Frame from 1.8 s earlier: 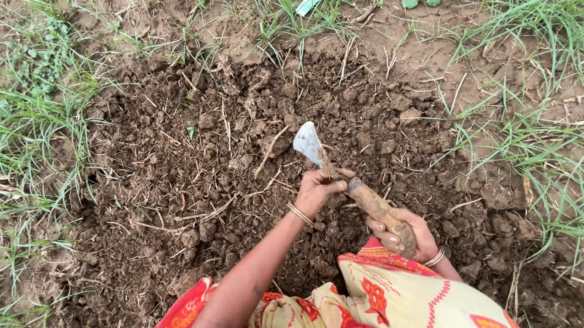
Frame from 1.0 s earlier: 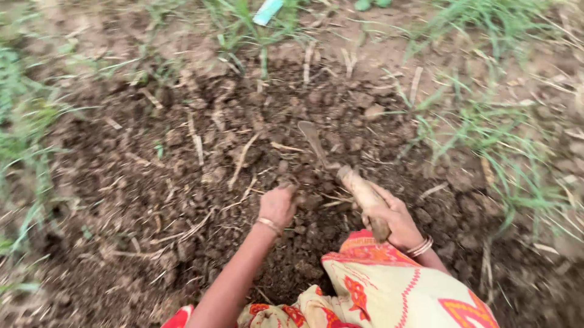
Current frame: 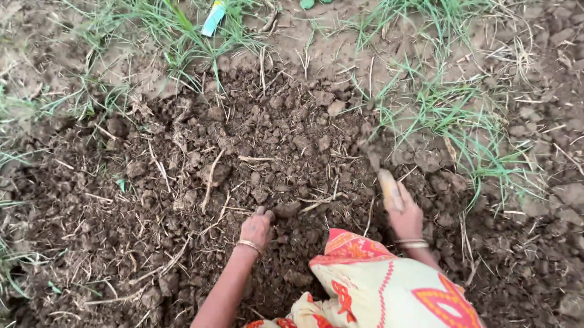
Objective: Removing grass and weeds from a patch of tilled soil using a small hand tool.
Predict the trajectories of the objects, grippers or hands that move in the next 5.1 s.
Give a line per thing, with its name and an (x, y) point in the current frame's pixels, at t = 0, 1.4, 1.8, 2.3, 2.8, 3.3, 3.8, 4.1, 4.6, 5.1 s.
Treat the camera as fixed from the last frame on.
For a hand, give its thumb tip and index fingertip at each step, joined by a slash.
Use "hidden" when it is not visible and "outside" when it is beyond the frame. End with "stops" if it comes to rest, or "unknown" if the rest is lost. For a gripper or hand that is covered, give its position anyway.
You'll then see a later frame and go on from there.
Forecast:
small hand hoe with wooden handle: (383, 173) (386, 183) (383, 183) (383, 183) (419, 171) (353, 104) (413, 110) (353, 88) (387, 125) (333, 100)
bunch of green grass weeds: (383, 117) (383, 117) (384, 92) (287, 105) (286, 165) (277, 161) (284, 165) (300, 168) (296, 163) (294, 171)
left hand: (265, 227)/(267, 221) (363, 151)/(377, 132) (362, 107)/(361, 107) (297, 135)/(295, 135) (275, 178)/(277, 177) (264, 169)/(270, 172) (284, 177)/(284, 181) (280, 181)/(277, 183) (289, 182)/(285, 184) (280, 189)/(280, 190)
right hand: (387, 199)/(399, 183) (388, 208)/(396, 198) (389, 209)/(396, 200) (387, 209)/(393, 200) (437, 204)/(441, 180) (354, 107)/(353, 100) (431, 140)/(436, 111) (349, 87)/(358, 85) (405, 148)/(410, 123) (339, 106)/(340, 101)

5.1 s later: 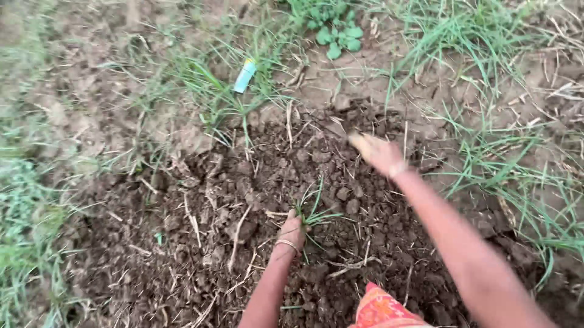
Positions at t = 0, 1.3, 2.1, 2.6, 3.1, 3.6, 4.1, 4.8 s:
small hand hoe with wooden handle: (354, 139) (357, 177) (390, 137) (444, 261) (461, 243) (455, 235) (399, 183) (418, 156)
bunch of green grass weeds: (310, 213) (313, 203) (305, 204) (306, 204) (315, 205) (313, 209) (306, 223) (307, 225)
left hand: (301, 226)/(301, 226) (306, 215)/(308, 213) (298, 217)/(298, 214) (301, 209)/(304, 209) (313, 218)/(309, 212) (307, 221)/(307, 219) (296, 220)/(300, 216) (298, 217)/(298, 213)
right hand: (360, 147)/(363, 140) (379, 211)/(375, 183) (397, 166)/(402, 147) (465, 307)/(476, 273) (459, 272)/(473, 251) (455, 266)/(474, 244) (409, 216)/(414, 189) (416, 170)/(429, 152)

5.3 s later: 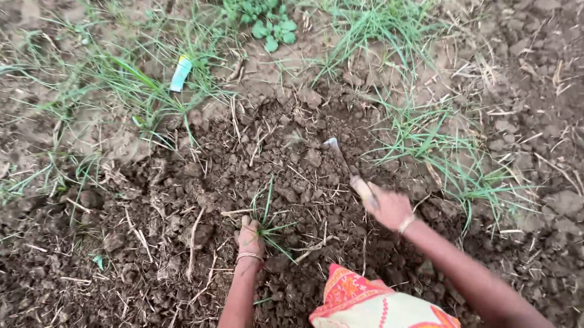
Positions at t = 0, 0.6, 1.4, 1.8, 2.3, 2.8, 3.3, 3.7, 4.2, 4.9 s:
bunch of green grass weeds: (266, 226) (264, 235) (266, 236) (262, 237) (261, 238) (266, 236) (267, 235) (267, 235) (270, 229) (275, 213)
left hand: (257, 231)/(258, 227) (257, 236)/(260, 233) (257, 234)/(254, 231) (255, 230)/(251, 231) (256, 230)/(251, 232) (260, 238)/(262, 233) (258, 240)/(262, 232) (263, 238)/(262, 232) (260, 234)/(260, 227) (286, 223)/(286, 222)
right hand: (365, 203)/(371, 177) (347, 116)/(356, 92) (346, 136)/(362, 127) (351, 117)/(352, 108) (354, 115)/(353, 117) (364, 113)/(361, 112) (341, 161)/(352, 152) (354, 140)/(353, 143) (305, 158)/(306, 162) (298, 221)/(297, 221)

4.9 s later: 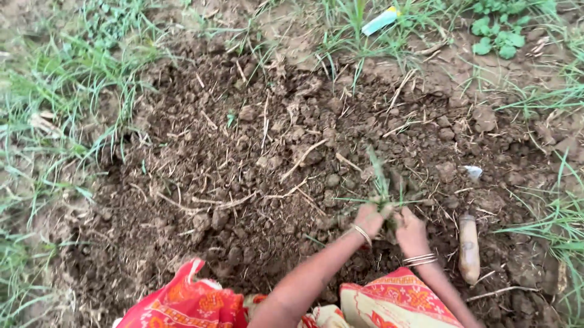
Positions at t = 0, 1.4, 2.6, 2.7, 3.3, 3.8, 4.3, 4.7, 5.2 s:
small hand hoe with wooden handle: (468, 221) (471, 220) (459, 232) (461, 240) outside (484, 319) (512, 257) (496, 299) (521, 293)
bunch of green grass weeds: (383, 194) (372, 203) (367, 211) (363, 211) (375, 203) (368, 201) (367, 203) (372, 204) (372, 206)
left hand: (389, 208)/(387, 208) (353, 212)/(353, 208) (346, 216)/(348, 215) (344, 213)/(345, 212) (359, 208)/(357, 206) (353, 205)/(352, 206) (354, 206)/(352, 207) (357, 208)/(355, 208) (355, 211)/(354, 212)
right hand: (398, 215)/(395, 215) (458, 236)/(487, 226) (446, 260)/(463, 251) (447, 268)/(471, 256) outside outside (498, 267)/(517, 264) outside/(512, 327) (500, 306)/(529, 311)

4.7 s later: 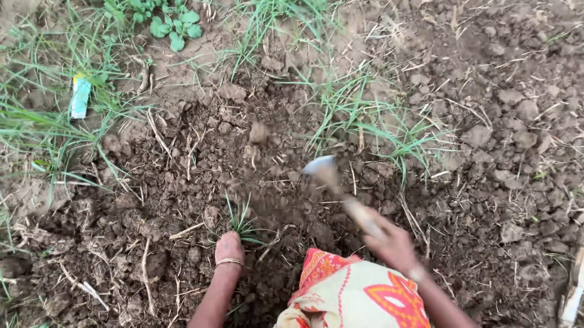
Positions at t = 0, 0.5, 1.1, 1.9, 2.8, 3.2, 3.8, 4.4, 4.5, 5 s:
small hand hoe with wooden handle: (350, 204) (357, 177) (349, 150) (348, 152) (329, 144) (361, 180) (354, 184) stops
bunch of green grass weeds: (240, 222) (241, 225) (320, 146) (323, 125) (250, 176) (247, 173) (314, 139) (293, 140) (299, 141) (265, 136)
left hand: (234, 240)/(233, 240) (236, 244)/(236, 244) (308, 147)/(316, 137) (316, 136)/(314, 126) (255, 185)/(252, 182) (249, 178)/(251, 178) (295, 140)/(299, 138) (277, 143)/(281, 141) (300, 140)/(295, 147) (266, 133)/(262, 119)
right hand: (368, 236)/(372, 210) (358, 200)/(370, 182) (351, 169)/(360, 151) (348, 172)/(358, 154) (332, 158)/(337, 140) (367, 210)/(375, 187) (359, 212)/(370, 200) stops

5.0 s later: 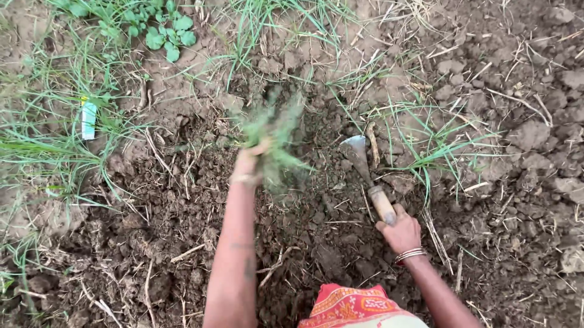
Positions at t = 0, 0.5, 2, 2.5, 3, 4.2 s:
small hand hoe with wooden handle: (375, 190) (373, 190) (437, 227) (430, 215) (398, 258) (409, 231)
bunch of green grass weeds: (271, 141) (307, 190) (429, 179) (307, 176) (250, 188) (257, 199)
left hand: (271, 139)/(268, 123) (288, 196)/(291, 186) (414, 178)/(420, 171) (318, 189)/(315, 183) (252, 201)/(249, 194) (254, 217)/(249, 202)
right hand: (379, 224)/(392, 212) (377, 221)/(393, 209) (442, 256)/(452, 229) (434, 243)/(445, 218) (409, 295)/(422, 267) (417, 271)/(427, 243)

